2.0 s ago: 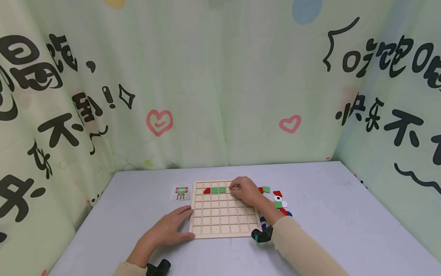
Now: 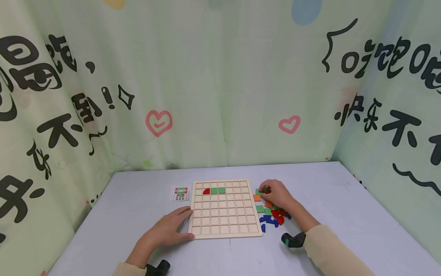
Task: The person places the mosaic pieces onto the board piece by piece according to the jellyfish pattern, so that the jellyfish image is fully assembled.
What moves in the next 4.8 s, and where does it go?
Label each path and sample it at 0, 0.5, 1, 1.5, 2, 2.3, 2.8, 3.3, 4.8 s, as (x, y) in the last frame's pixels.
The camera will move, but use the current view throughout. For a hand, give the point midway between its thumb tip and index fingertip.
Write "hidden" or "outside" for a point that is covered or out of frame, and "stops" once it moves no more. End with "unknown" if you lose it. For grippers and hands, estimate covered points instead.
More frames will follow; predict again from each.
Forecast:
green square tile: (258, 192) (254, 191) (246, 191) (239, 191) (237, 190) (235, 191) (231, 190) stops
right hand: (264, 192) (260, 190) (253, 191) (246, 190) (243, 190) (242, 190) (237, 189) (235, 189) (261, 191)

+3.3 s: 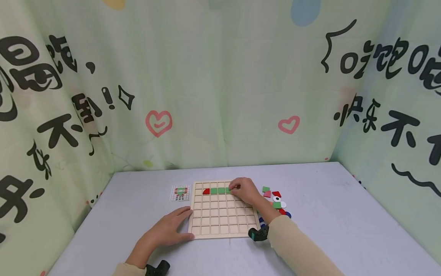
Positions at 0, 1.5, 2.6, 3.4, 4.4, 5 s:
red quarter-circle tile: (267, 194) hidden (266, 194) (255, 192) (241, 191) (240, 191)
right hand: (235, 189) (261, 191) (271, 192) (260, 191) (247, 189) (245, 189)

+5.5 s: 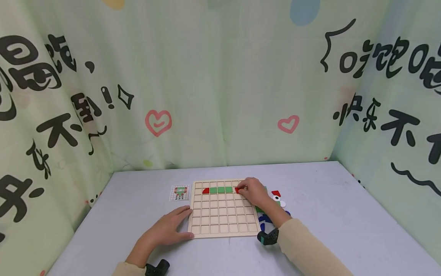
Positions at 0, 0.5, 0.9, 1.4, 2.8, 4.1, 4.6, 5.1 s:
orange square tile: hidden hidden hidden hidden (257, 197) (239, 196) stops
right hand: (243, 188) (241, 188) (242, 188) (250, 188) (260, 195) (243, 195) (242, 195) (249, 193)

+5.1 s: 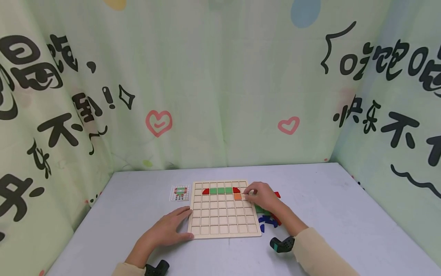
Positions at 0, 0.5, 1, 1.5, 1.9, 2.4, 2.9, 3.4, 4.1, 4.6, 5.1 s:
white round eye piece: (282, 204) (282, 204) (282, 204) (282, 204) (281, 203) (277, 200) (271, 199) (267, 202) stops
right hand: (249, 194) (264, 196) (279, 198) (284, 202) (283, 203) (281, 200) (274, 197) (271, 200) (268, 200) stops

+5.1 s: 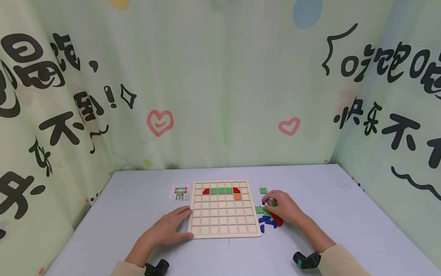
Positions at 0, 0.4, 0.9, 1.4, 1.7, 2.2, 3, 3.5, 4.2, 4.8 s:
white round eye piece: (264, 203) (254, 200) (238, 197) (230, 197) stops
white round eye piece: (276, 199) (276, 199) (276, 199) (276, 199) (276, 199) (276, 199) (276, 199) (276, 199) (272, 198) (266, 196)
right hand: (267, 203) (258, 200) (243, 198) (235, 197) (234, 196) (237, 195) (273, 194) (277, 195) (273, 196) (270, 196)

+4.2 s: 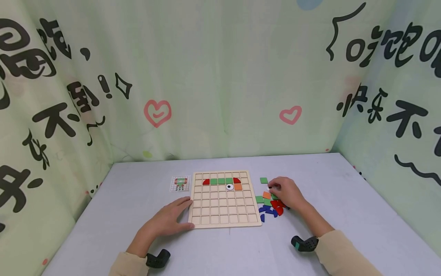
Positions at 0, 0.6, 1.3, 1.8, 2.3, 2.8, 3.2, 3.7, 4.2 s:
white round eye piece: (272, 189) (267, 187) (260, 187) (247, 185) (231, 185) (217, 187) stops
right hand: (273, 187) (270, 186) (264, 186) (251, 184) (235, 186) (222, 186) (219, 187) (219, 188) (227, 187)

